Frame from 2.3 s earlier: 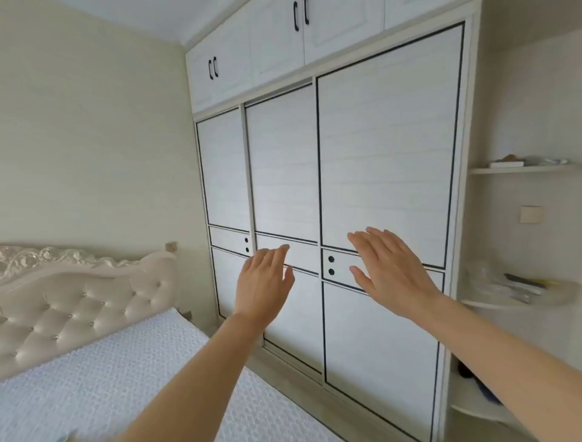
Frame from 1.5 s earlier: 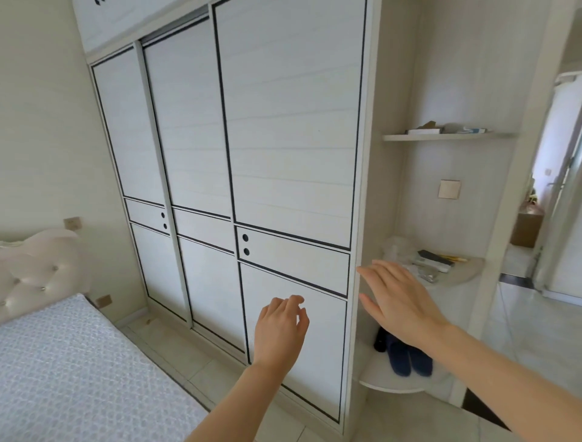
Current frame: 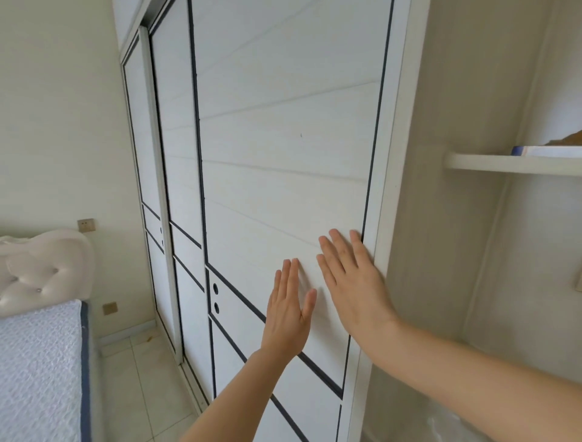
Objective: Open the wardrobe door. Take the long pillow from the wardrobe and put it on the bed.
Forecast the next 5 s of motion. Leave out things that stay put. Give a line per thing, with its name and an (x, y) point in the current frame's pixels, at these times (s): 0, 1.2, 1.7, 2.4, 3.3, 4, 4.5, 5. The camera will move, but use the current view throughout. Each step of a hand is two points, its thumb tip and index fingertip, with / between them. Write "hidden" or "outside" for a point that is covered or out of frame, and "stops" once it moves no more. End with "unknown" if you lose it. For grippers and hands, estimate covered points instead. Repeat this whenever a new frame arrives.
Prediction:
white sliding wardrobe door with black trim: (277, 228) (273, 225) (242, 215) (212, 203) (190, 193) (184, 192) (198, 227) (198, 227)
left hand: (315, 289)/(293, 258) (276, 254)/(263, 234) (247, 237)/(236, 220) (214, 219)/(208, 207) (193, 209)/(188, 199) (190, 207)/(185, 197) (180, 208)/(186, 199) (221, 231)/(227, 226)
right hand: (329, 290)/(316, 245) (286, 277)/(282, 231) (253, 256)/(247, 217) (220, 234)/(213, 202) (200, 222)/(191, 195) (198, 215)/(189, 191) (183, 212)/(183, 203) (256, 238)/(262, 229)

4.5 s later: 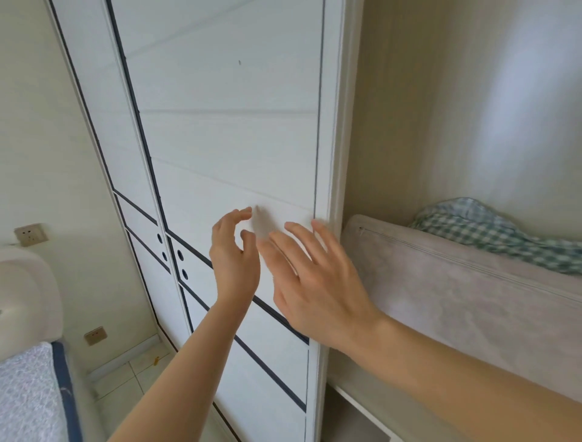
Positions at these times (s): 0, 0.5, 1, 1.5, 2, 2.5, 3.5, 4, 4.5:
long pink pillow with gray quilted patch: (473, 314) (473, 314) (473, 314) (553, 323) outside outside outside outside outside
left hand: (244, 235)/(254, 212) (396, 305)/(409, 291) (480, 299)/(475, 276) (501, 310)/(501, 253) (498, 325)/(494, 266) (489, 355)/(488, 293) (437, 370)/(392, 381) (439, 392)/(368, 377) (438, 392)/(382, 383)
right hand: (286, 264)/(270, 235) (486, 314)/(485, 284) (559, 296)/(565, 279) (533, 313)/(553, 271) (543, 308)/(565, 280) (560, 289)/(567, 276) (527, 402)/(517, 402) (505, 362)/(515, 366) (493, 350)/(507, 370)

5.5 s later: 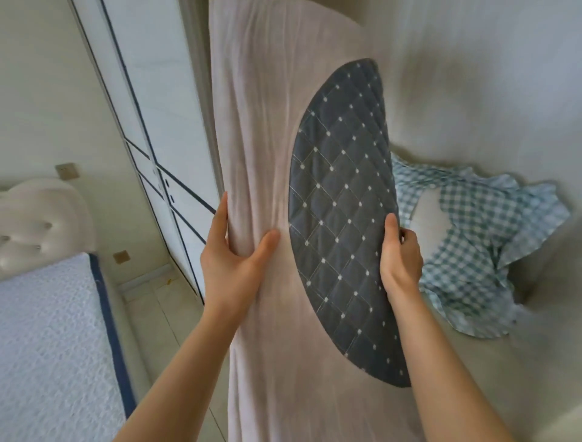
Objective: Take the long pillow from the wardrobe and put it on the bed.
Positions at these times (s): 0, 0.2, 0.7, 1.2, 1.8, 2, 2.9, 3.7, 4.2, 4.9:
long pink pillow with gray quilted patch: (309, 237) (285, 238) (134, 264) (6, 274) outside outside (6, 220) outside outside outside
left hand: (275, 230)/(229, 192) (237, 248)/(181, 201) (4, 356)/outside outside outside outside outside outside outside outside
right hand: (394, 215)/(387, 234) (383, 221)/(382, 223) (275, 231)/(279, 242) (146, 246)/(174, 247) (42, 216)/(87, 206) (44, 219)/(86, 212) (29, 198)/(54, 197) outside/(4, 222) outside outside

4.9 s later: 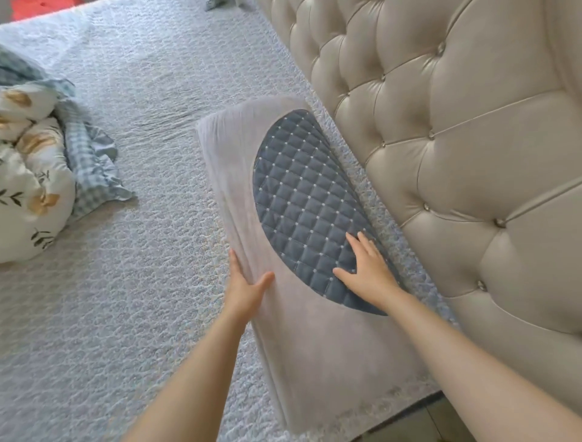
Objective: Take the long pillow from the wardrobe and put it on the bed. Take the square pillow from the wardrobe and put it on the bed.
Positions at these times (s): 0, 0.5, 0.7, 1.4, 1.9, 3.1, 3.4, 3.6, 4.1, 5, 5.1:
long pink pillow with gray quilted patch: (300, 251) (306, 250) (310, 239) (311, 212) (308, 216) hidden hidden hidden hidden hidden hidden
left hand: (272, 270)/(231, 250) (289, 294)/(257, 288) (291, 286)/(265, 275) (292, 255)/(259, 247) (264, 364)/(268, 344) unknown
right hand: (334, 266)/(351, 232) (379, 316)/(401, 351) (381, 309)/(415, 338) (379, 292)/(410, 305) (339, 341)/(345, 322) unknown

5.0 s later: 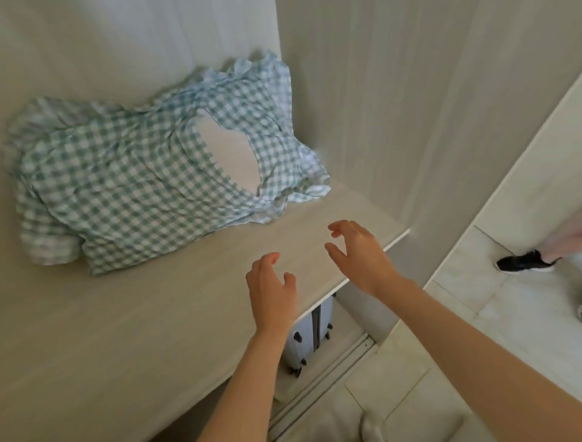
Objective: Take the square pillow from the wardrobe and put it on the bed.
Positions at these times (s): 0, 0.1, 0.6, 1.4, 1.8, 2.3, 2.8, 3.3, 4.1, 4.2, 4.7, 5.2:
floral pillow with green checked back and ruffle: (168, 173) (168, 173) (168, 173) (193, 138) (192, 133) (246, 164) (274, 245) (268, 261) (265, 264) (272, 262) (275, 276) (281, 276)
left hand: (284, 273)/(277, 253) (281, 260)/(271, 240) (228, 210)/(213, 182) (171, 156)/(134, 101) (177, 174)/(142, 128) (222, 216)/(176, 170) (269, 326)/(260, 286) (234, 276)/(227, 277) (224, 318)/(210, 269) (205, 315)/(193, 276) (215, 285)/(192, 317) (222, 287)/(191, 317)
right hand: (329, 243)/(331, 226) (325, 229)/(326, 211) (290, 163)/(285, 145) (216, 118)/(200, 77) (219, 134)/(195, 93) (277, 186)/(243, 150) (317, 266)/(295, 247) (260, 222)/(252, 206) (252, 210)/(269, 196) (261, 216)/(283, 203) (271, 218)/(290, 214) (278, 217)/(292, 222)

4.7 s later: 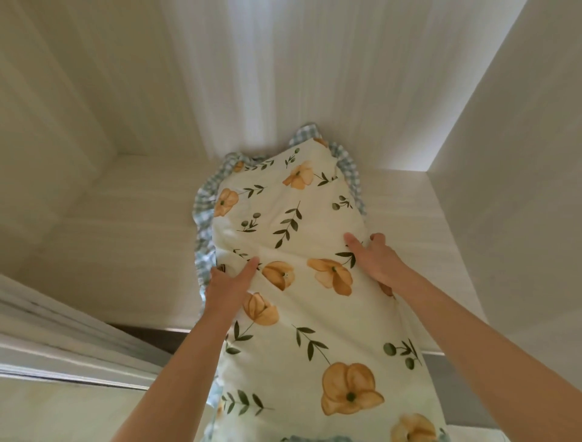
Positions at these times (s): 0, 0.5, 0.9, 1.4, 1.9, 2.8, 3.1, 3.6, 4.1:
floral pillow with green checked back and ruffle: (305, 292) (308, 296) (328, 315) (361, 414) outside hidden hidden outside outside
left hand: (257, 256)/(228, 265) (260, 261)/(225, 265) (276, 298)/(230, 290) outside unknown
right hand: (346, 232)/(371, 239) (352, 237)/(366, 249) (383, 266)/(386, 268) (433, 344)/(412, 311) outside outside outside outside outside

